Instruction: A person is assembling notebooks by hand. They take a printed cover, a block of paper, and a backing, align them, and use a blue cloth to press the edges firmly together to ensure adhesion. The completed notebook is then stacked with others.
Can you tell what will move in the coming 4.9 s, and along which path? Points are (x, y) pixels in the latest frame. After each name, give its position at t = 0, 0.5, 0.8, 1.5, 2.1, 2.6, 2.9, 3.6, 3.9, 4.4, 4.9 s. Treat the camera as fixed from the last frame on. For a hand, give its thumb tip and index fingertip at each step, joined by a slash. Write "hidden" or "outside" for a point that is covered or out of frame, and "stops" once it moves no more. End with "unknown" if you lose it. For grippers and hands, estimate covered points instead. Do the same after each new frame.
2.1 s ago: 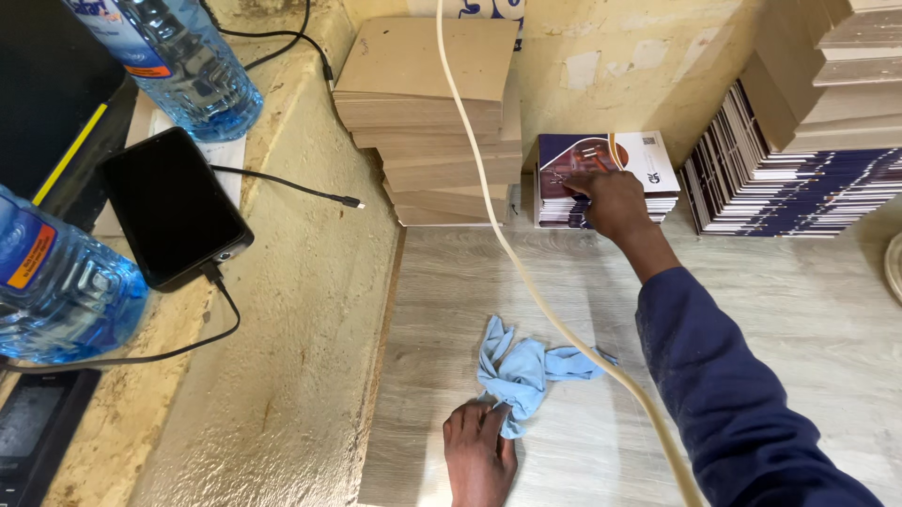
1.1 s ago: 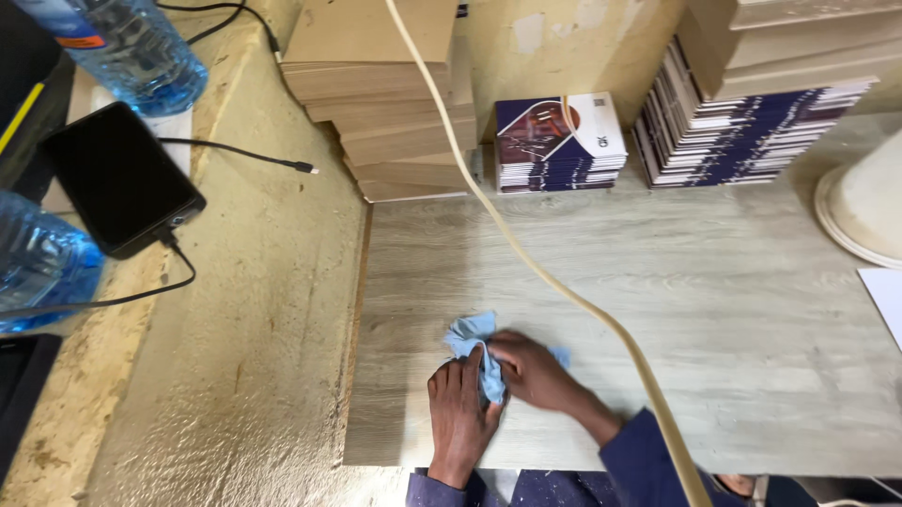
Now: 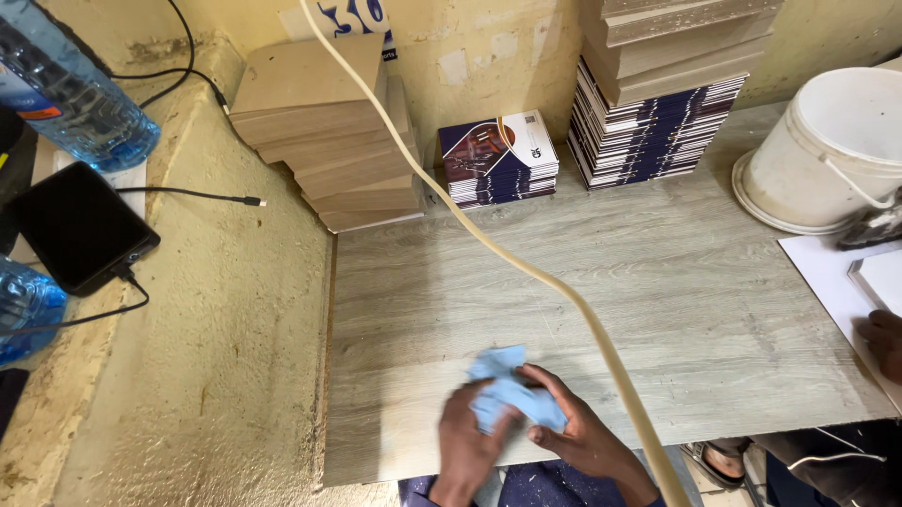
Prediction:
blue cloth: (510, 392) (551, 396) (559, 373) (561, 403) (505, 295) stops
printed notebook cover board: (496, 145) (496, 145) (496, 145) (498, 140) (496, 151) (507, 195) (536, 364) (523, 437) (527, 441) (533, 448) (545, 431)
left hand: (520, 419)/(502, 394) (472, 228)/(453, 226) (482, 201)/(478, 169) (463, 199)/(481, 182) (481, 201)/(490, 199) (475, 227)/(471, 218) (455, 364)/(442, 373) (481, 387)/(480, 353) (495, 398)/(494, 366) (496, 393)/(519, 396) (507, 416)/(512, 442)
right hand: (533, 440)/(524, 374) (540, 419)/(536, 389) (532, 253)/(528, 246) (567, 434)/(567, 428) (591, 373)/(588, 360) (568, 380)/(562, 365) (565, 388)/(556, 378) (562, 435)/(535, 411) (585, 390)/(583, 378) (584, 392)/(568, 408) (606, 391)/(606, 406)

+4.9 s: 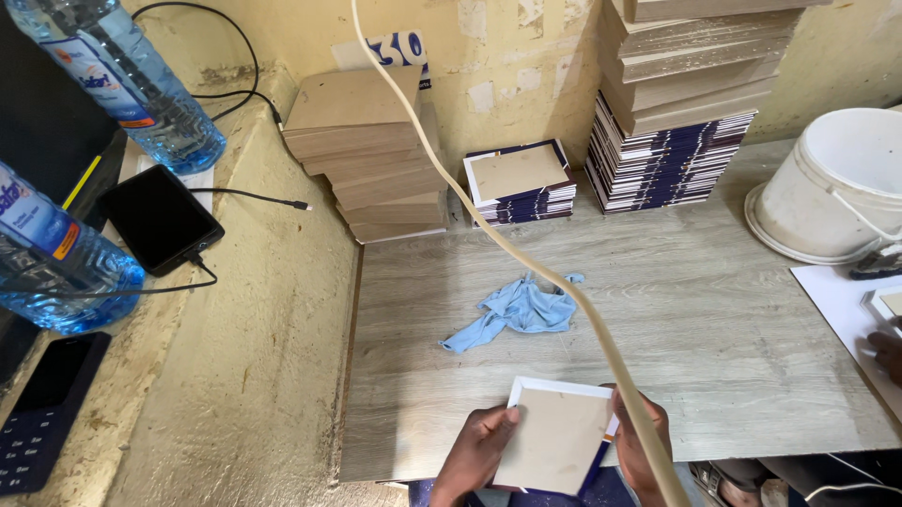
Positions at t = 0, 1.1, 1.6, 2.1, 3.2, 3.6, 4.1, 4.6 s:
printed notebook cover board: (555, 437) (550, 343) (560, 373) (558, 409) (557, 462) (565, 460) (545, 357) (557, 348)
left hand: (519, 420)/(523, 446) (528, 424)/(545, 437) (518, 427)/(536, 396) (525, 412)/(533, 389) (534, 417)/(548, 423) (532, 418)/(551, 420) (500, 413)/(489, 372) (506, 436)/(518, 417)
right hand: (616, 405)/(616, 421) (600, 406)/(614, 430) (615, 410)/(602, 418) (616, 409)/(613, 437) (607, 416)/(581, 429) (623, 410)/(637, 447) (612, 409)/(604, 421) (607, 362)/(602, 375)

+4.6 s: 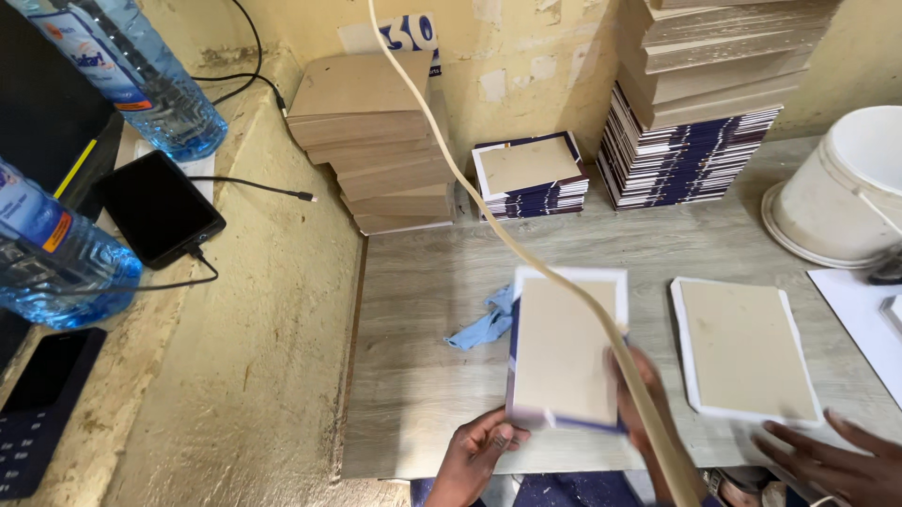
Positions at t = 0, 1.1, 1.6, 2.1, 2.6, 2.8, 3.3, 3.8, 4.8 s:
printed notebook cover board: (568, 349) (528, 163) stops
printed notebook cover board: (744, 349) (744, 349) (744, 349) (736, 346) (752, 353) (782, 314) (537, 458) (537, 414) (535, 421)
left hand: (513, 438)/(524, 418) (516, 254)/(510, 252) (528, 201)/(478, 201) (718, 428)/(721, 440) (741, 441)/(752, 439) (605, 404)/(612, 402) (505, 451)/(472, 394) (480, 383)/(472, 368) (516, 400)/(510, 371)
right hand: (618, 364)/(612, 377) (524, 207)/(514, 165) (572, 167)/(575, 170) (806, 429)/(769, 413) (822, 406)/(844, 420) (854, 413)/(856, 411) (585, 424)/(583, 431) (572, 378)/(576, 363) (527, 402)/(520, 381)

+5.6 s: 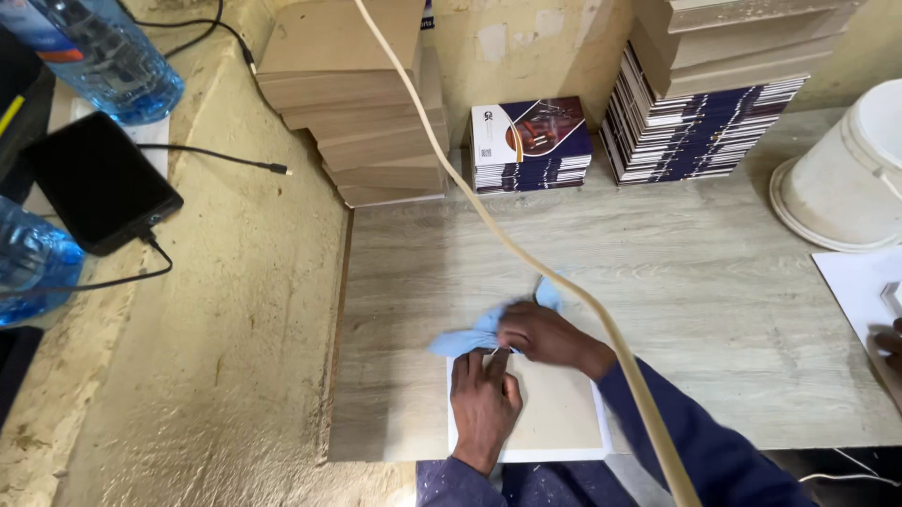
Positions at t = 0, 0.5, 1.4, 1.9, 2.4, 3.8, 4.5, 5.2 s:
blue cloth: (493, 324) (518, 339) (502, 329) (524, 327) (560, 284) (592, 211) (592, 211) (486, 309)
printed notebook cover board: (530, 406) (530, 408) (524, 406) (526, 402) (485, 433) (524, 384) stops
left hand: (498, 383)/(506, 352) (500, 383)/(500, 377) (499, 379)/(498, 361) (506, 393)/(506, 386) (521, 476)/(508, 463) (495, 363)/(487, 335) (505, 371)/(507, 336) (507, 373)/(505, 359)
right hand: (500, 343)/(512, 354) (528, 371)/(541, 379) (527, 353)/(520, 362) (542, 352)/(549, 358) (578, 331)/(565, 305) (512, 374)/(503, 355) (566, 313)/(572, 305) (524, 372)/(524, 375)

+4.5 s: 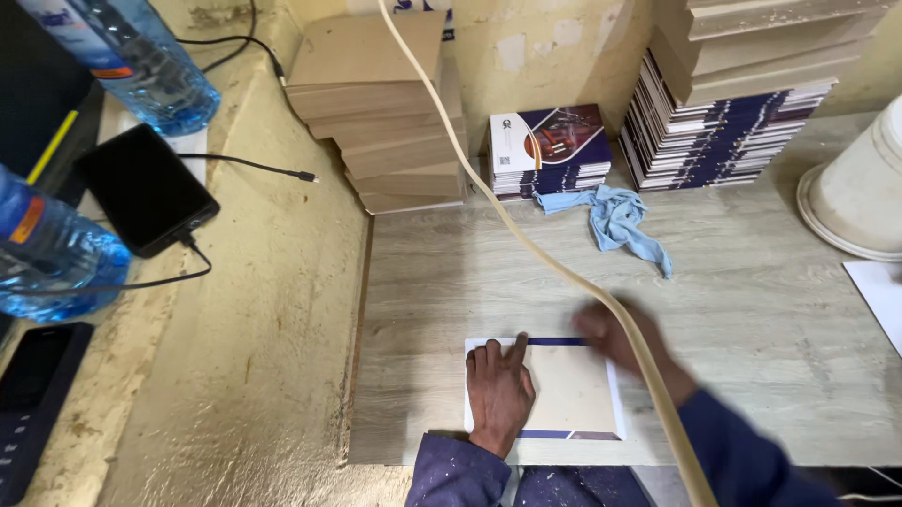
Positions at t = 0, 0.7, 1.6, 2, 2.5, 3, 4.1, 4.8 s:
blue cloth: (613, 218) (505, 314) (519, 282) stops
printed notebook cover board: (544, 389) (547, 394) (542, 392) (550, 432) (544, 424) (544, 432) (543, 429) (535, 453)
left hand: (521, 377)/(524, 342) (524, 379)/(523, 365) (567, 479)/(567, 487) (560, 502)/(550, 506) (481, 381)/(482, 408) (483, 392)/(492, 394) (478, 384)/(487, 372) (489, 395)/(499, 389)
right hand: (585, 322)/(590, 313) (541, 379)/(541, 382) (548, 349)/(546, 333) (550, 351)/(546, 365) (572, 365)/(567, 347) (566, 361)/(566, 351) (588, 360)/(589, 374) (577, 392)/(572, 393)

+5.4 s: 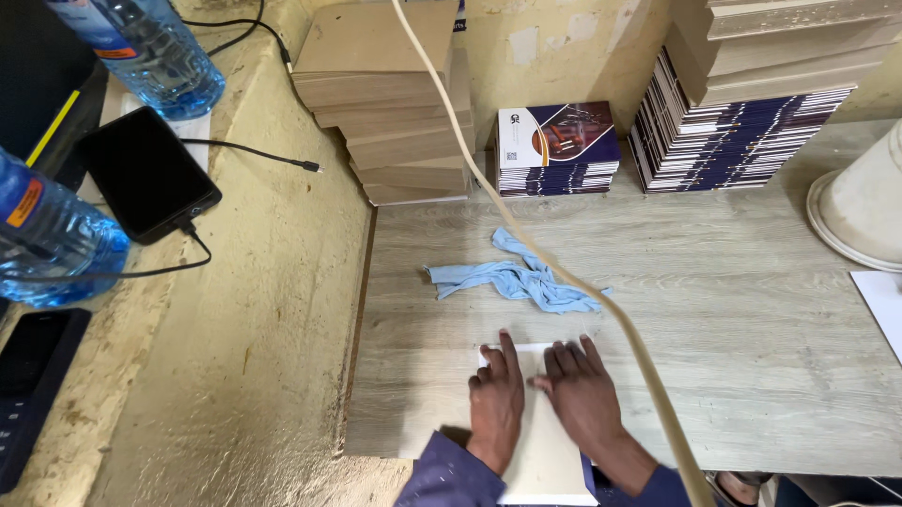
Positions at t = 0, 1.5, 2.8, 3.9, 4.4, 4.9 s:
left hand: (503, 378)/(502, 342) (616, 504)/(618, 499) (478, 392)/(483, 385) (487, 389)/(506, 386) (487, 368)/(498, 365) (491, 371)/(495, 340)
right hand: (532, 393)/(555, 365) (461, 355)/(445, 327) (576, 368)/(570, 355) (603, 362)/(600, 367) (572, 362)/(564, 368) (535, 377)/(540, 359)

